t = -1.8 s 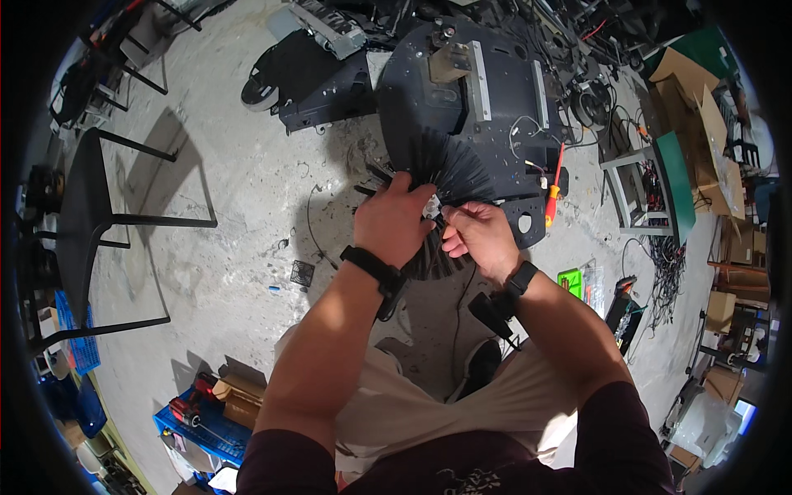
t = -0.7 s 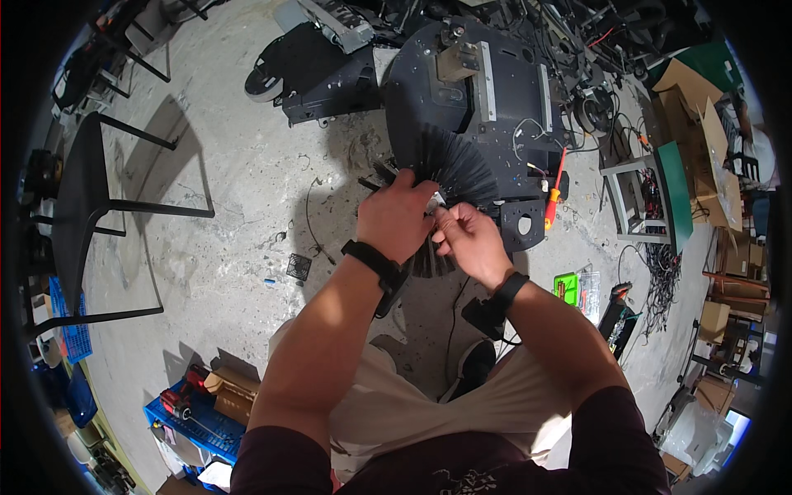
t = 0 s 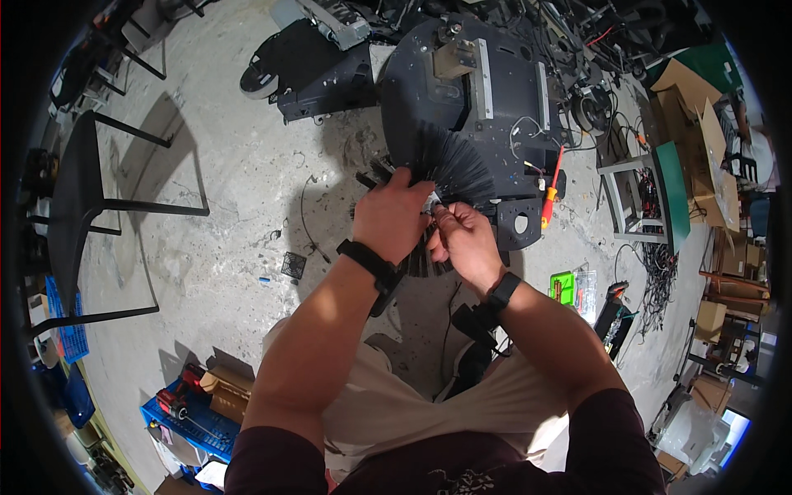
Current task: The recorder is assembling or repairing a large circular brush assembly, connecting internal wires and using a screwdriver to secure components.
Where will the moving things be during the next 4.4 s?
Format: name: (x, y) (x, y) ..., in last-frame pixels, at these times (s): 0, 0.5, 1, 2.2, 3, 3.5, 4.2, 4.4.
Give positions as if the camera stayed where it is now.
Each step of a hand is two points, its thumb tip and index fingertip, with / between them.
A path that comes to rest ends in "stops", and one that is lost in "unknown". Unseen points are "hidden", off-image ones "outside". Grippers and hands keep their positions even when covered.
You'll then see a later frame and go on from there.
thin L-shaped hex key: hidden (444, 223) (458, 208) (463, 208) hidden hidden (416, 331) (416, 331)
left hand: (423, 219)/(429, 188) (423, 220)/(429, 187) (428, 221)/(431, 186) (406, 206)/(417, 181) (407, 195)/(420, 176) stops
right hand: (438, 208)/(433, 226) (437, 229)/(444, 224) (476, 212)/(480, 202) (453, 234)/(468, 241) (470, 187)/(469, 191) (467, 191)/(463, 197) (450, 207)/(461, 207) (448, 201)/(459, 199)

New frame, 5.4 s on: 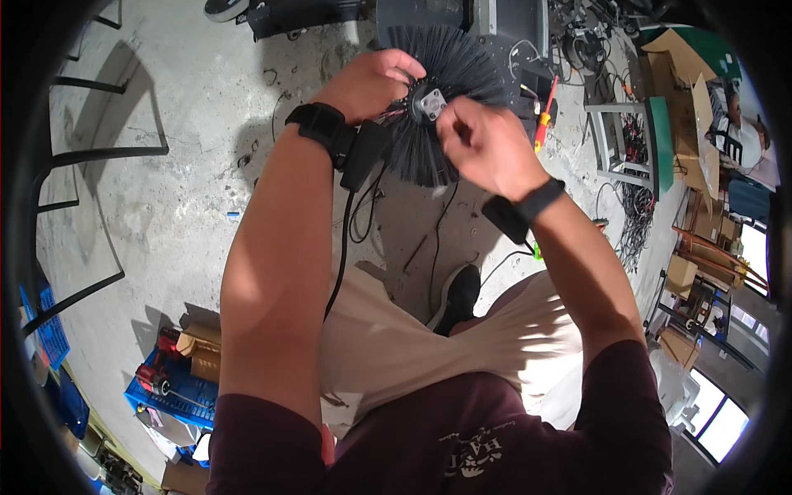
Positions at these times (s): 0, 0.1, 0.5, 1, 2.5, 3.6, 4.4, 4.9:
black circular bristle brush with metal hub: (432, 105) (429, 107) (436, 108) (431, 106) (427, 111) (411, 112) stops
thin L-shaped hex key: (416, 252) (416, 252) (412, 262) hidden (450, 122) hidden (451, 122) (455, 124)
left hand: (405, 93)/(419, 78) (407, 93)/(417, 80) (433, 107)/(414, 79) (425, 116)/(416, 79) (426, 121)/(437, 103) (415, 120)/(422, 109) (419, 123)/(426, 110) (416, 120)/(416, 110)
right hand: (447, 147)/(450, 140) (440, 221)/(442, 217) (415, 251)/(423, 251) (421, 234)/(426, 233) (456, 131)/(453, 143) (435, 121)/(444, 110) (442, 125)/(444, 116) (445, 123)/(444, 114)

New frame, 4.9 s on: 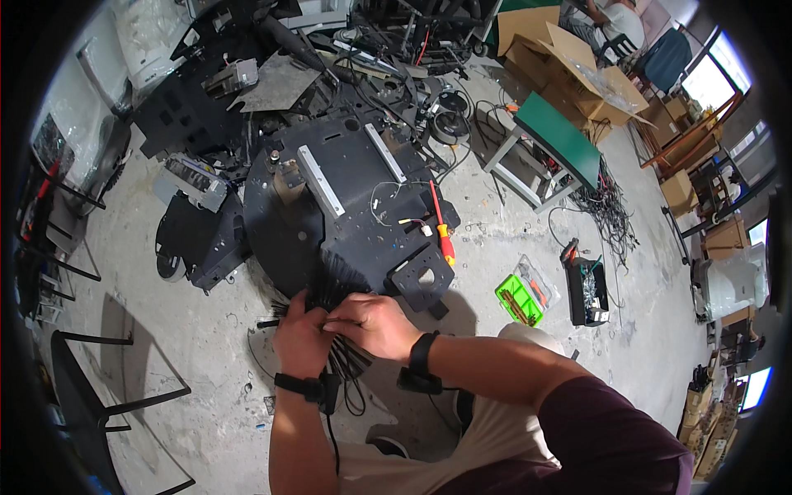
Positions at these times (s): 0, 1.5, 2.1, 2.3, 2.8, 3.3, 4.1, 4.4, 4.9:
left hand: (328, 325)/(323, 318) (338, 331)/(332, 322) (338, 326)/(330, 317) (338, 327)/(333, 317) (337, 327)/(333, 318) (335, 328)/(329, 314) (342, 326)/(335, 314) stops
right hand: (335, 328)/(332, 320) (354, 334)/(362, 311) (348, 318)/(376, 306) (360, 326)/(363, 313) (359, 338)/(365, 316) (375, 328)/(369, 321) (368, 318)/(370, 309) (379, 328)/(362, 326) (376, 311)/(368, 309)

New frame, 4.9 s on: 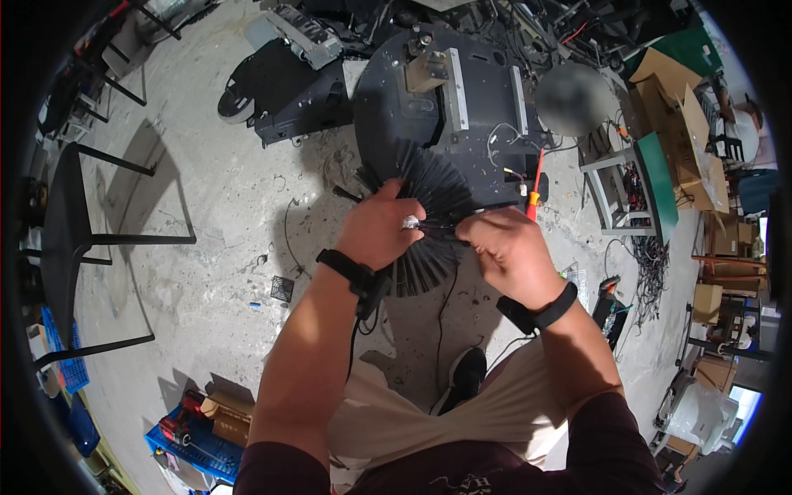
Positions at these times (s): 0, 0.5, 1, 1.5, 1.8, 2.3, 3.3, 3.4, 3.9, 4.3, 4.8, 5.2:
right hand: (473, 239)/(468, 233) (470, 245)/(479, 236) (463, 259)/(459, 248) (454, 256)/(467, 243) (476, 249)/(462, 240) (461, 243)/(475, 247) (458, 253)/(465, 255) (474, 250)/(467, 239) (460, 248)/(474, 240) (468, 257)/(453, 247) (460, 268)/(469, 253) (473, 246)/(467, 233)

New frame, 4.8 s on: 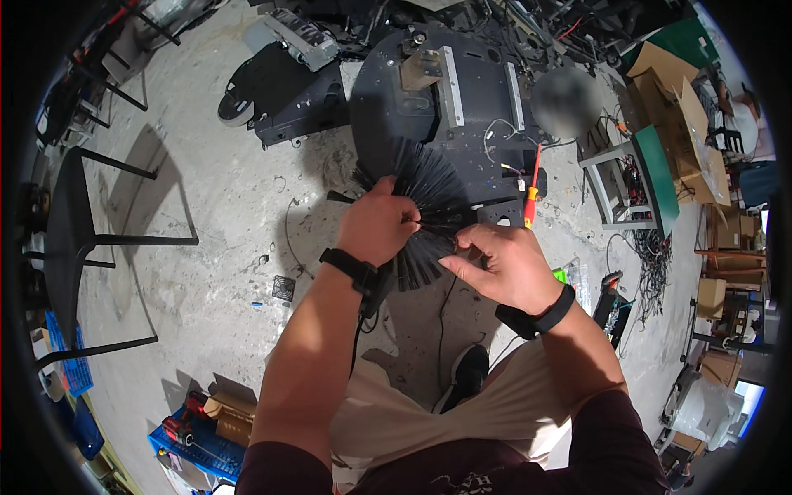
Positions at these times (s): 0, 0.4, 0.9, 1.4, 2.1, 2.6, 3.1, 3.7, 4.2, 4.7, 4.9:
right hand: (459, 261)/(467, 246) (471, 239)/(464, 226) (467, 248)/(461, 242) (468, 254)/(465, 235) (454, 240)/(480, 240) (447, 251)/(456, 236) (443, 252)/(461, 256) (455, 237)/(476, 242) (467, 236)/(462, 229) (462, 218)/(473, 247) (461, 209)/(459, 254)

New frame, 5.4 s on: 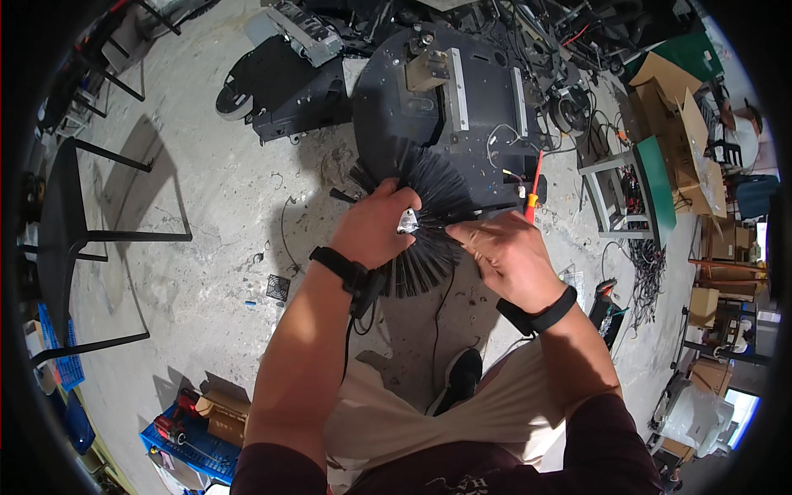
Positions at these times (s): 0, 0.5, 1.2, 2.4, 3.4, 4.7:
thin L-shaped hex key: (439, 229) (491, 220) hidden hidden hidden hidden
left hand: (406, 237)/(413, 205) (406, 238)/(410, 203) (392, 225)/(406, 195) (397, 224)/(406, 199) (412, 200)/(420, 190) (384, 217)/(395, 198)
right hand: (480, 251)/(457, 231) (490, 226)/(482, 230) (454, 241)/(441, 230) (409, 227)/(413, 233) (445, 244)/(418, 213) (409, 284)/(408, 270)

